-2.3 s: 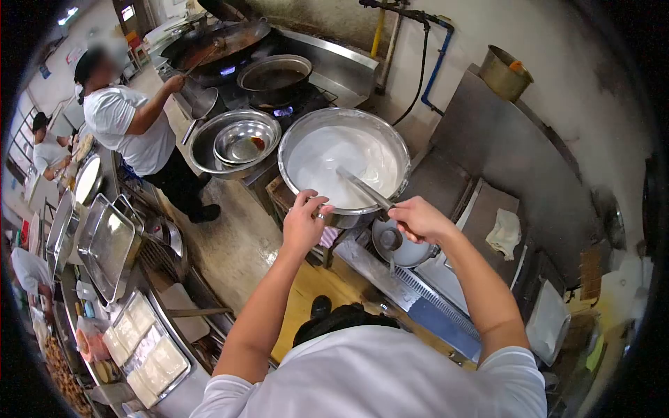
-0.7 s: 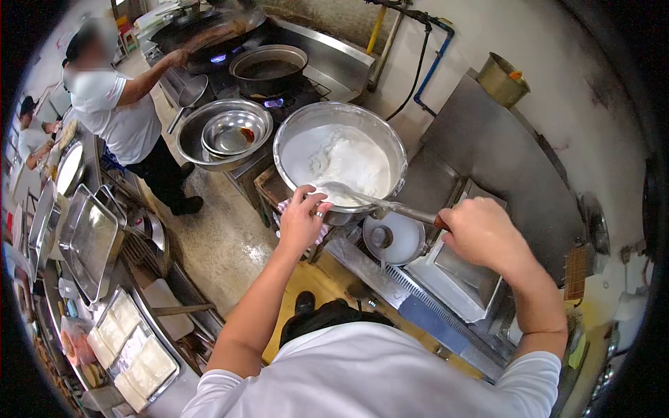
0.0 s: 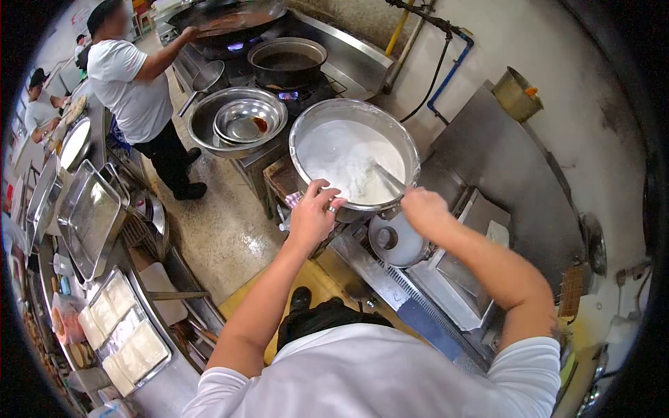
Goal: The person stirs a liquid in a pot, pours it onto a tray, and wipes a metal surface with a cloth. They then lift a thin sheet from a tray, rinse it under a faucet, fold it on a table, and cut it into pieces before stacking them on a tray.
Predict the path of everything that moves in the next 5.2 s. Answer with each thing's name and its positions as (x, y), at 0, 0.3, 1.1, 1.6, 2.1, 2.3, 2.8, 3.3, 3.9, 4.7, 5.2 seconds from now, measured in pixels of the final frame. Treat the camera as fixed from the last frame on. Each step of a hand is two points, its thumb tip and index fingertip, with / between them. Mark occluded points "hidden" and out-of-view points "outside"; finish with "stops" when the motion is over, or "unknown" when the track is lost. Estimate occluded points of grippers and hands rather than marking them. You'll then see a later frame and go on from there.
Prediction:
long metal ladle: (389, 179) (401, 192) (375, 177) (387, 164) (406, 197) (403, 220) stops
steel steamer lid: (465, 261) (465, 261) (465, 261) (465, 261) (465, 261) (465, 261) (465, 261) (525, 267) (530, 269) outside (204, 417)
small pale rag: (498, 234) (498, 234) (498, 234) (498, 234) (498, 234) (498, 234) (498, 234) (495, 242) (534, 258) outside outside
left hand: (342, 201)/(337, 193) (341, 201)/(337, 193) (342, 201)/(338, 194) (344, 203)/(340, 194) (345, 202)/(342, 191) (385, 239)/(386, 221) (443, 310)/(445, 298) (428, 323)/(430, 311) (394, 367)/(395, 356) outside outside
right hand: (413, 208)/(415, 205) (422, 197)/(436, 198) (400, 229)/(396, 236) (401, 248)/(409, 236) (410, 224)/(414, 208) (431, 248)/(439, 223) (508, 263)/(508, 266) (505, 244)/(507, 243) (536, 276)/(542, 276) outside outside

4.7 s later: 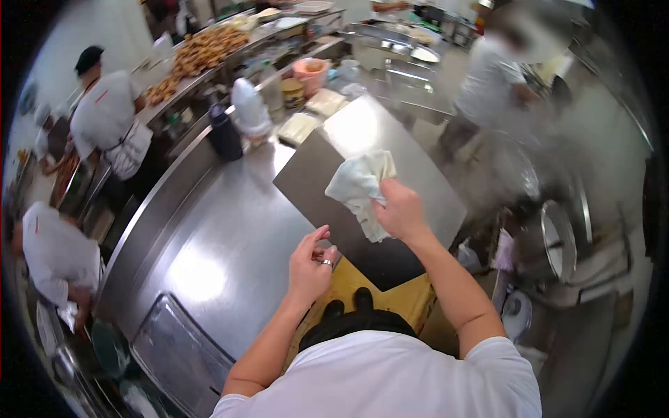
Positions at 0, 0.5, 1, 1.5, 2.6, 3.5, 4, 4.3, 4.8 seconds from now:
steel steamer lid: (369, 193) (313, 217) (307, 210) stops
small pale rag: (362, 188) (300, 201) (295, 191) (302, 189) stops
white steaming cloth with rice sheet: (505, 380) (505, 380) (505, 380) (505, 380) (505, 380) (505, 380) (509, 388) (510, 390) (536, 397)
left hand: (333, 251)/(327, 228) (288, 274)/(271, 259) (290, 264)/(275, 249) (355, 254)/(356, 238) outside (515, 406)/(519, 402) (550, 354)/(551, 351) (549, 356)/(548, 355) (564, 339)/(567, 338)
right hand: (378, 198)/(384, 193) (307, 193)/(311, 187) (303, 185)/(307, 176) (389, 257)/(396, 246) outside outside outside outside outside

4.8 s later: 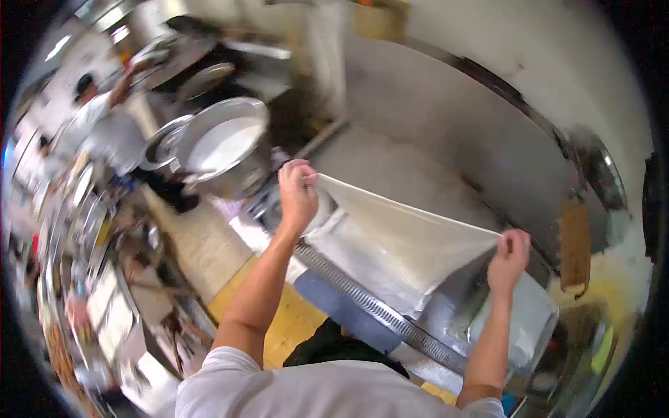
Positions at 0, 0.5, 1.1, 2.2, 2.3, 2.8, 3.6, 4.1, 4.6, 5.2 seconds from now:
white steaming cloth with rice sheet: (397, 240) (250, 340) outside outside outside outside outside outside stops
left hand: (310, 178)/(310, 173) (135, 362)/(133, 362) unknown
right hand: (503, 239)/(506, 238) (341, 358)/(348, 355) unknown

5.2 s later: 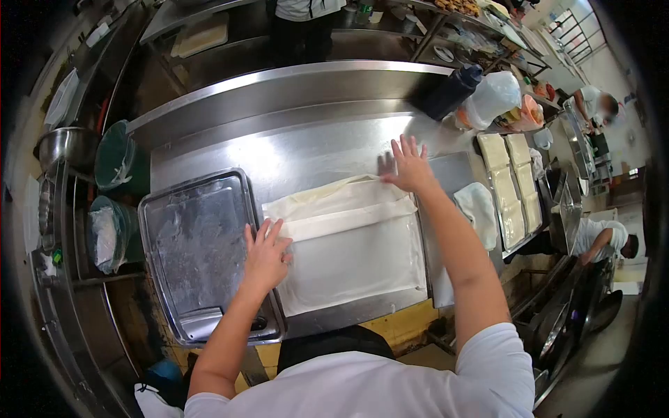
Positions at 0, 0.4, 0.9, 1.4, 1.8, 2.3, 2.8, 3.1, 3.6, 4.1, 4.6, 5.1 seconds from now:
white steaming cloth with rice sheet: (347, 242) (345, 241) (342, 242) (334, 244) (328, 245) (341, 242) (346, 247) (352, 254) (370, 285) (378, 298) stops
left hand: (287, 257)/(289, 244) (284, 252)/(286, 241) (284, 250)/(286, 239) (284, 243)/(285, 233) (287, 190)/(269, 165) (272, 181)/(256, 164) (276, 231)/(277, 230) (288, 275)/(289, 275) (348, 345)/(348, 332) (402, 373)/(409, 364) outside/(381, 417) outside
right hand: (384, 175)/(396, 141) (387, 179)/(399, 137) (387, 155)/(412, 121) (293, 182)/(297, 133) (301, 152)/(315, 136) (375, 241)/(382, 233) (371, 216)/(375, 198) (416, 233)/(415, 230) (418, 336)/(422, 322) (418, 377)/(429, 366) outside outside

